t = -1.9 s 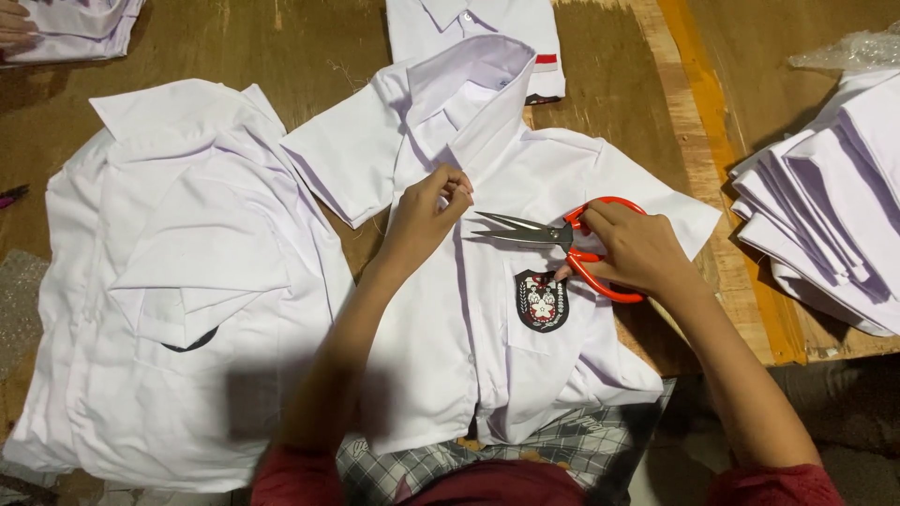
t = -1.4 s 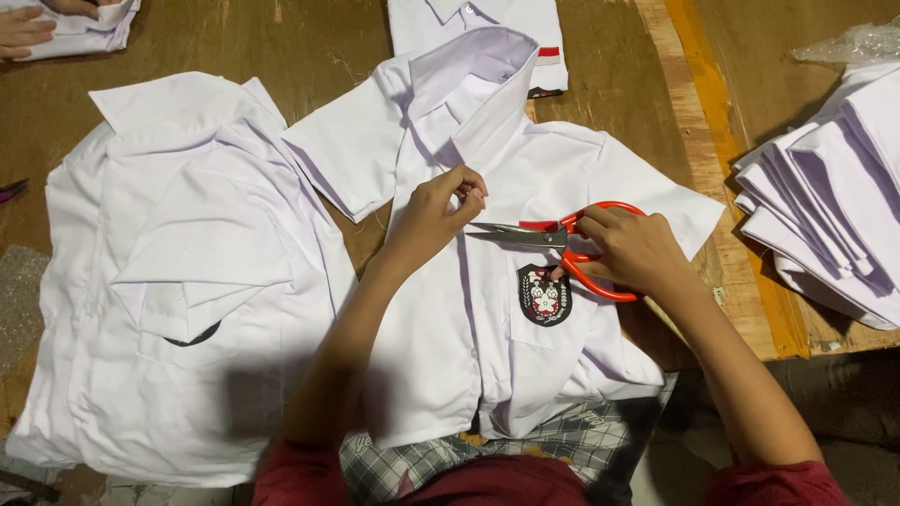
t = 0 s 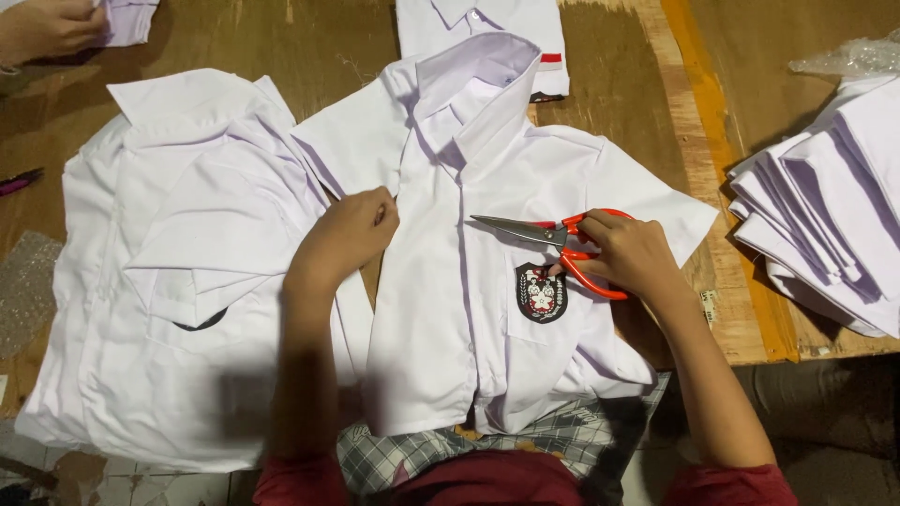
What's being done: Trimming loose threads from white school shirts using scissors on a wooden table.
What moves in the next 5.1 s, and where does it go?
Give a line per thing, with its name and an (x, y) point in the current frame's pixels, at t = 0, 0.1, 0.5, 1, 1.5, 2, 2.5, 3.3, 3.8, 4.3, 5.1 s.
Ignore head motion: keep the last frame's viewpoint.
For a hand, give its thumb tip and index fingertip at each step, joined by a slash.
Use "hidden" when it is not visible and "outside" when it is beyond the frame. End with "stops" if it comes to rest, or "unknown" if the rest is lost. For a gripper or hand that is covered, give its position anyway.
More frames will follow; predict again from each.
red-handled scissors: (555, 236) (557, 235) (574, 246) (577, 278) (571, 293) (571, 295) (566, 290) (562, 289) (559, 292) (559, 293) (583, 290)
left hand: (389, 213)/(385, 234) (370, 240)/(367, 249) (370, 262)/(381, 241) (488, 326)/(475, 320) (483, 325)/(476, 329) (476, 321)/(476, 318) (474, 321)/(477, 321) (480, 318)/(484, 316) (485, 323)/(489, 322) (486, 324)/(490, 324) (486, 329)/(489, 330)
right hand: (563, 264)/(588, 240) (564, 264)/(586, 237) (578, 277)/(597, 248) (575, 330)/(599, 274) (585, 328)/(608, 286) (587, 320)/(607, 285) (583, 323)/(604, 284) (593, 304)/(601, 278) (591, 308)/(598, 283) (592, 308)/(600, 285) (598, 320)/(618, 290)

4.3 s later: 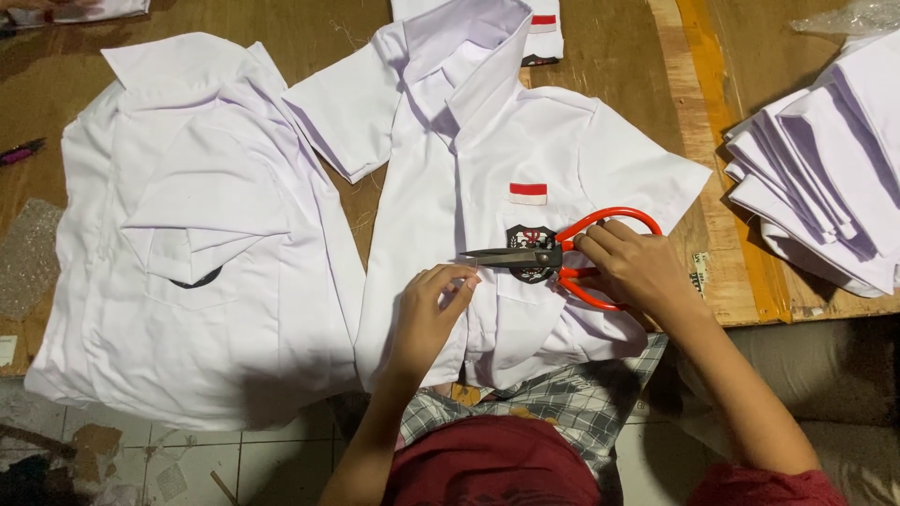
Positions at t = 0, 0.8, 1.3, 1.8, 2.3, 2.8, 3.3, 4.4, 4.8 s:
red-handled scissors: (548, 257) (572, 254) (572, 339) (564, 338) (549, 330) (550, 326) (550, 325) (565, 315) (583, 308)
left hand: (472, 283)/(476, 283) (471, 287)/(475, 289) (467, 305)/(474, 306) (470, 319)/(477, 318) (465, 313)/(472, 314) (469, 309)/(475, 310) (469, 312)/(474, 309) (368, 236)/(363, 235) (357, 229)/(344, 203)
right hand: (581, 272)/(588, 248) (586, 283)/(605, 252) (592, 378)/(606, 335) (575, 370)/(594, 327) (566, 349)/(582, 318) (568, 340)/(587, 314) (565, 340)/(584, 315) (590, 331)/(607, 314) (591, 327)/(611, 301)

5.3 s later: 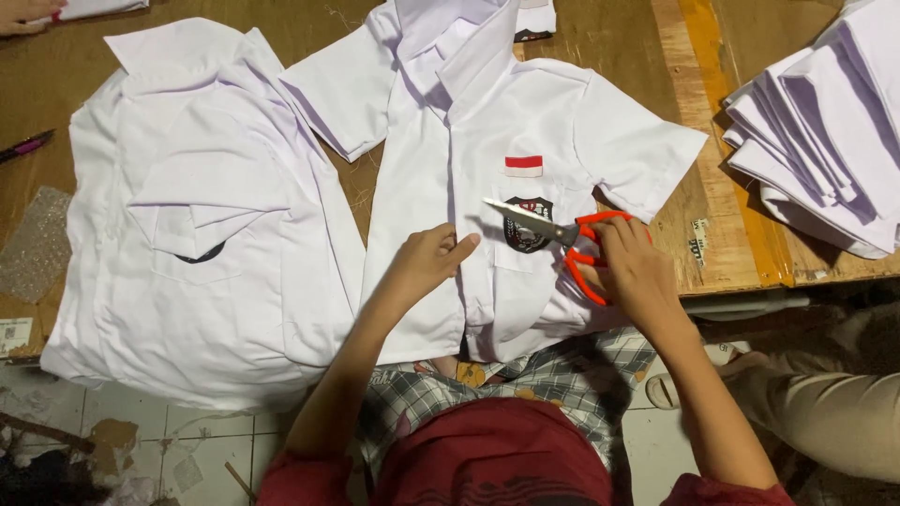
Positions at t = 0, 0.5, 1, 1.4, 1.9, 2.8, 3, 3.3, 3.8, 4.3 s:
red-handled scissors: (562, 235) (568, 155) (570, 127) (572, 137) stops
white short-sleeved school shirt with badge: (478, 191) (486, 194) (486, 173) (483, 171) (481, 173) (476, 174) stops
left hand: (471, 240)/(461, 254) (459, 180)/(457, 177) (457, 140)/(458, 147) (460, 201)/(443, 192) (442, 229)/(440, 222) (441, 239)/(442, 250) (438, 243)/(439, 252) (449, 277)/(441, 257) (443, 289)/(447, 281) (446, 296)/(446, 303)
right hand: (577, 266)/(592, 230) (566, 188)/(594, 163) (573, 159)/(596, 138) (521, 176)/(523, 151) (489, 216)/(484, 182) (428, 205)/(448, 200) (429, 205)/(449, 200) (447, 167)/(454, 167) (437, 251)/(441, 242) (432, 256)/(443, 250)

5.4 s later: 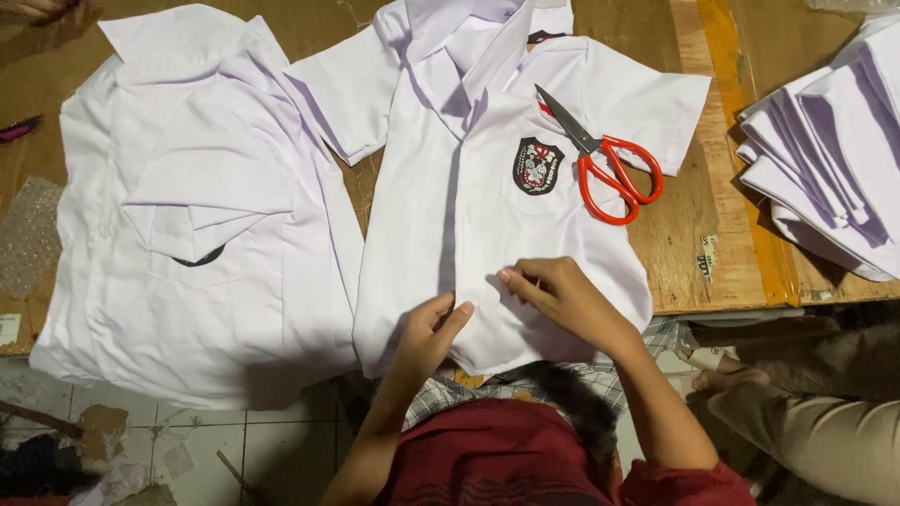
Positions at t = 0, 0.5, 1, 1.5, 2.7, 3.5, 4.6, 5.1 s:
red-handled scissors: (588, 143) (588, 143) (588, 143) (588, 143) (588, 143) (589, 144) (621, 141) (589, 187)
left hand: (468, 310)/(480, 308) (473, 304)/(480, 311) (471, 302)/(469, 319) (452, 298)/(460, 322) (459, 219)/(455, 223) (440, 233)/(437, 228) (492, 206)/(490, 190) (484, 185)/(475, 195)
right hand: (502, 276)/(512, 298) (497, 314)/(507, 317) (503, 310)/(513, 320) (499, 304)/(506, 324) (483, 240)/(500, 249) (610, 170)/(616, 155) (618, 180)/(642, 163) (592, 228)/(614, 182)

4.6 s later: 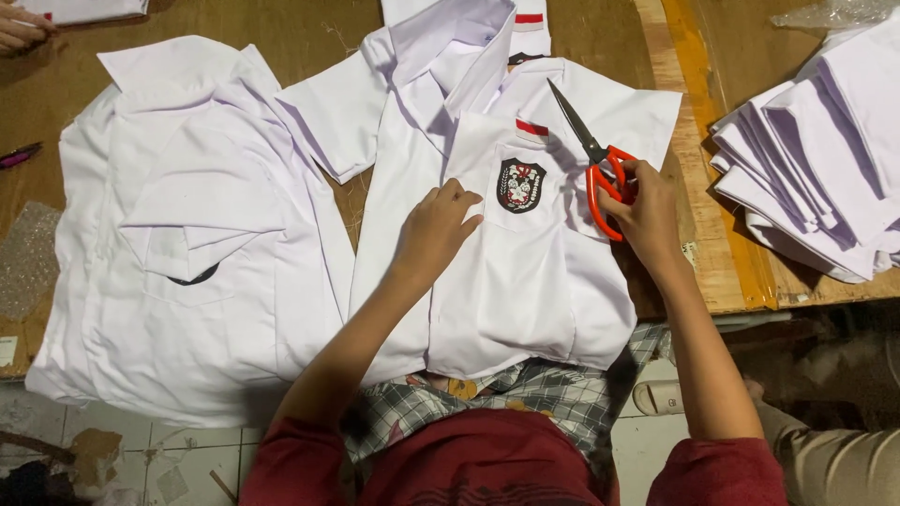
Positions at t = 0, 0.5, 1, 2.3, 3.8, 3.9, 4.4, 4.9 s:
red-handled scissors: (596, 153) (566, 197) (571, 210) (564, 210) (588, 187) (585, 183) (573, 170) (567, 170)
left hand: (476, 218)/(474, 203) (468, 199)/(460, 207) (480, 183)/(476, 180) (469, 182)/(464, 164) (503, 133)/(496, 137) stops
right hand: (597, 191)/(619, 173) (574, 237)/(593, 193) (578, 258)/(597, 202) (592, 242)/(602, 212) (592, 223)/(611, 186) (592, 219)/(609, 183) (583, 204)/(600, 172) (583, 202)/(598, 179)

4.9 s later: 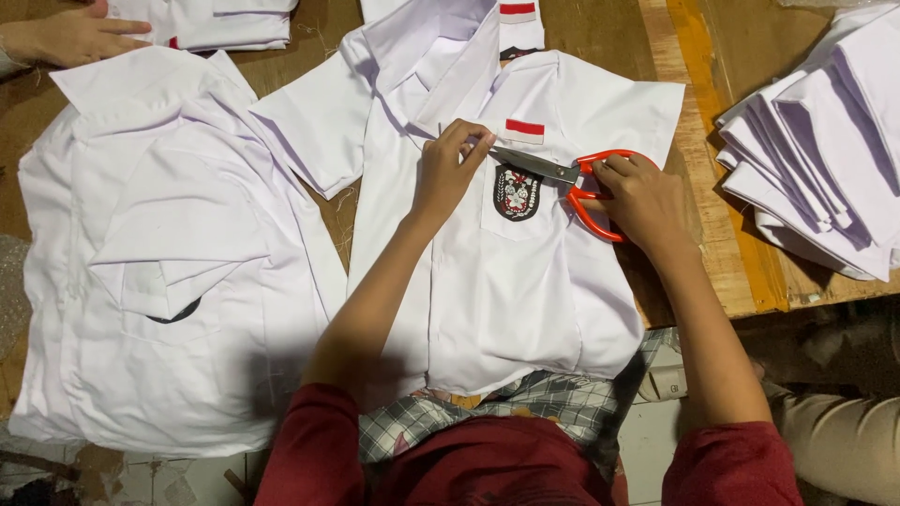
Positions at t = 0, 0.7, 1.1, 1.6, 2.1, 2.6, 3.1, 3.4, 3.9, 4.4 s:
red-handled scissors: (567, 174) (582, 174) (598, 178) (592, 181) (592, 182) (591, 182) (598, 178) (564, 218) (531, 247) (529, 257)
left hand: (492, 136)/(487, 139) (442, 109)/(448, 119) (349, 140)/(359, 164) (470, 156)/(479, 143) (484, 148)/(476, 146) (445, 117)/(451, 135) (424, 236)/(437, 230) (440, 289)/(431, 287) (432, 279)/(427, 288) (428, 270)/(432, 271)
right hand: (583, 203)/(598, 179) (583, 201)/(603, 177) (597, 209)/(622, 180) (587, 209)/(611, 183) (586, 211)/(611, 182) (586, 211)/(611, 183) (591, 209)/(614, 179) (582, 247)/(591, 209) (556, 271)/(559, 235) (557, 284)/(559, 242)

